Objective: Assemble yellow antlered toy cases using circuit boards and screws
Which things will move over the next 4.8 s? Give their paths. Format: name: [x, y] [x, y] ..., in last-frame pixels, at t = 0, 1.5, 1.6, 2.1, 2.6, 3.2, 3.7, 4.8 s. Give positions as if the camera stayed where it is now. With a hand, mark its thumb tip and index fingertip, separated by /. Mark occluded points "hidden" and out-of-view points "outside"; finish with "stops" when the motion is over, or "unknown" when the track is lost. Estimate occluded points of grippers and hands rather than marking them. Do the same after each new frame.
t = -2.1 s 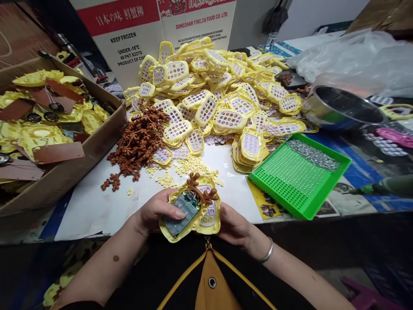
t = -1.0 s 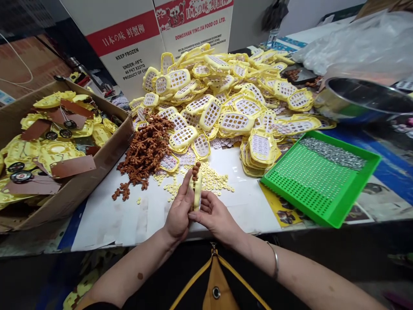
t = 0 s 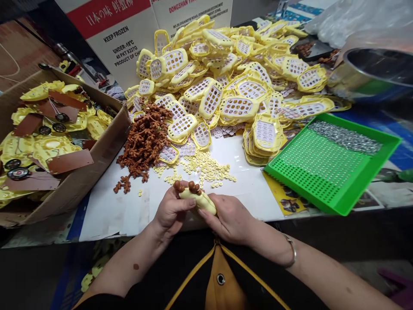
yellow antlered toy case: [199, 200] [210, 203] [211, 202] [208, 202] [205, 204] [200, 206] [187, 188] [194, 200]
left hand: [198, 202]/[190, 190] [208, 208]/[211, 197] [207, 207]/[212, 198] [200, 207]/[206, 197] [202, 210]/[206, 196] [196, 211]/[205, 201] [178, 193]/[190, 182] [188, 193]/[192, 188]
right hand: [200, 211]/[199, 207] [214, 208]/[216, 202] [214, 207]/[215, 201] [214, 205]/[213, 198] [212, 207]/[212, 202] [203, 210]/[202, 201] [188, 218]/[198, 217] [194, 221]/[198, 183]

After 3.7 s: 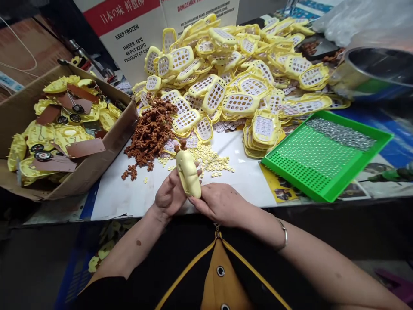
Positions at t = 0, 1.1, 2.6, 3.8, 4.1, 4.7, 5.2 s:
yellow antlered toy case: [188, 173] [194, 183] [269, 182] [262, 178] [269, 188] [263, 188] [262, 188]
grey electric screwdriver: [400, 174] [400, 174] outside hidden hidden outside outside
left hand: [181, 174]/[191, 168] [190, 175]/[193, 173] [284, 180]/[270, 177] [274, 173]/[259, 160] [285, 187]/[269, 176] [278, 183]/[270, 178] [275, 181]/[271, 176]
right hand: [188, 199]/[198, 200] [194, 201]/[198, 169] outside unknown

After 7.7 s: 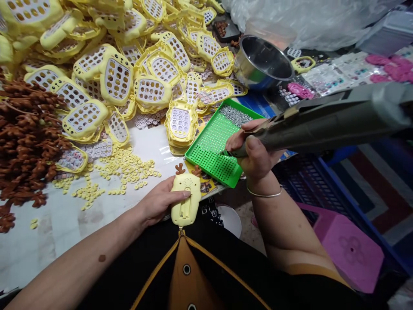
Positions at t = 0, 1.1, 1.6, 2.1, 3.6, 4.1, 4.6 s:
yellow antlered toy case: [185, 199] [183, 207] [181, 207] [181, 210] [176, 183] stops
grey electric screwdriver: [313, 123] [288, 215] [269, 218] [296, 259] [289, 218] [286, 250] [296, 238]
left hand: [194, 194]/[192, 183] [194, 201]/[192, 191] [193, 204]/[192, 195] [193, 204]/[193, 194] [175, 173]/[170, 160] [176, 173]/[173, 164] [180, 174]/[176, 165]
right hand: [246, 139]/[245, 128] [221, 226]/[210, 199] [191, 226]/[186, 205] [224, 264]/[203, 222] [287, 231]/[261, 199] [229, 254]/[217, 226] [274, 255]/[244, 216]

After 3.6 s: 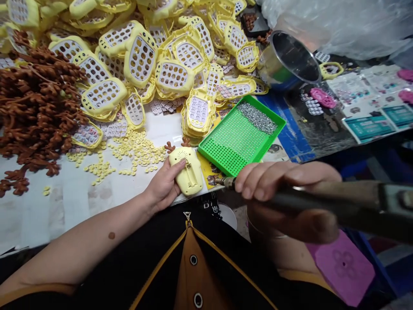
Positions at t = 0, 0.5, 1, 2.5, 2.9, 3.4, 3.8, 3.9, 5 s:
yellow antlered toy case: [187, 171] [187, 171] [187, 172] [188, 172] [189, 173] [189, 174] [161, 195] [149, 223] outside
grey electric screwdriver: [326, 203] [316, 235] [334, 221] [295, 245] [273, 258] [280, 258] [286, 274] stops
left hand: [187, 160]/[182, 148] [189, 160]/[185, 152] [192, 161]/[187, 153] [191, 164]/[185, 153] [192, 165]/[186, 153] [191, 167]/[185, 154] [166, 208]/[173, 183] [149, 250]/[164, 206] outside
right hand: [323, 214]/[299, 182] [249, 235]/[241, 207] [306, 236]/[279, 196] [262, 260]/[240, 222] [207, 252]/[202, 231] [232, 269]/[212, 231] unknown

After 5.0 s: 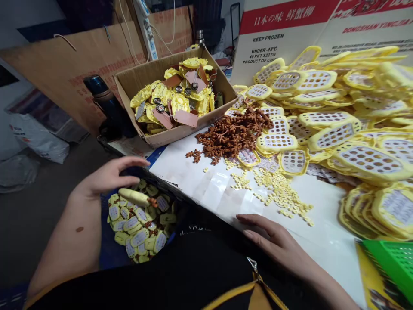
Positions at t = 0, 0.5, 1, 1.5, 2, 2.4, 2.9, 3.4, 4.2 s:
yellow toy back shell: hidden hidden hidden [263, 126] [299, 164] [274, 161] [272, 168] [282, 194] [283, 209]
brown and green circuit board: hidden hidden hidden hidden hidden [295, 178] [287, 181] [293, 201] [307, 247]
small round black speaker: hidden hidden hidden [263, 167] [291, 201] [305, 202] [284, 198] [343, 235] [298, 195]
right hand: [244, 230]/[236, 219] [238, 224]/[231, 217] [232, 209]/[227, 207] [280, 171]/[259, 156] [291, 186]/[287, 192] [304, 213]/[292, 212] [293, 206]/[282, 192] [331, 239]/[330, 221] [303, 203]/[296, 190]

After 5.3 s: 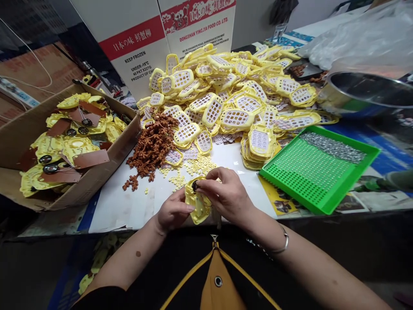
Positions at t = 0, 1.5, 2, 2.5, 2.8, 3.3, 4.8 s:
yellow toy back shell: [197, 201] [191, 212] [193, 213] [196, 212] [197, 212] [194, 208] [192, 206]
brown and green circuit board: [217, 219] [205, 188] [209, 183] [212, 184] [200, 184] [199, 205] [197, 210]
small round black speaker: [196, 186] [192, 196] [195, 198] [196, 197] [196, 197] [192, 192] [190, 192]
left hand: [194, 207]/[201, 193] [189, 193]/[198, 191] [205, 202]/[201, 194] [201, 203]/[202, 194] [201, 203]/[201, 198] [198, 201]/[201, 193] [196, 200]/[197, 188]
right hand: [200, 189]/[196, 185] [211, 196]/[203, 189] [209, 179]/[207, 165] [209, 187]/[214, 184] [204, 182]/[201, 184] [206, 213]/[200, 215] [193, 230]/[191, 197]

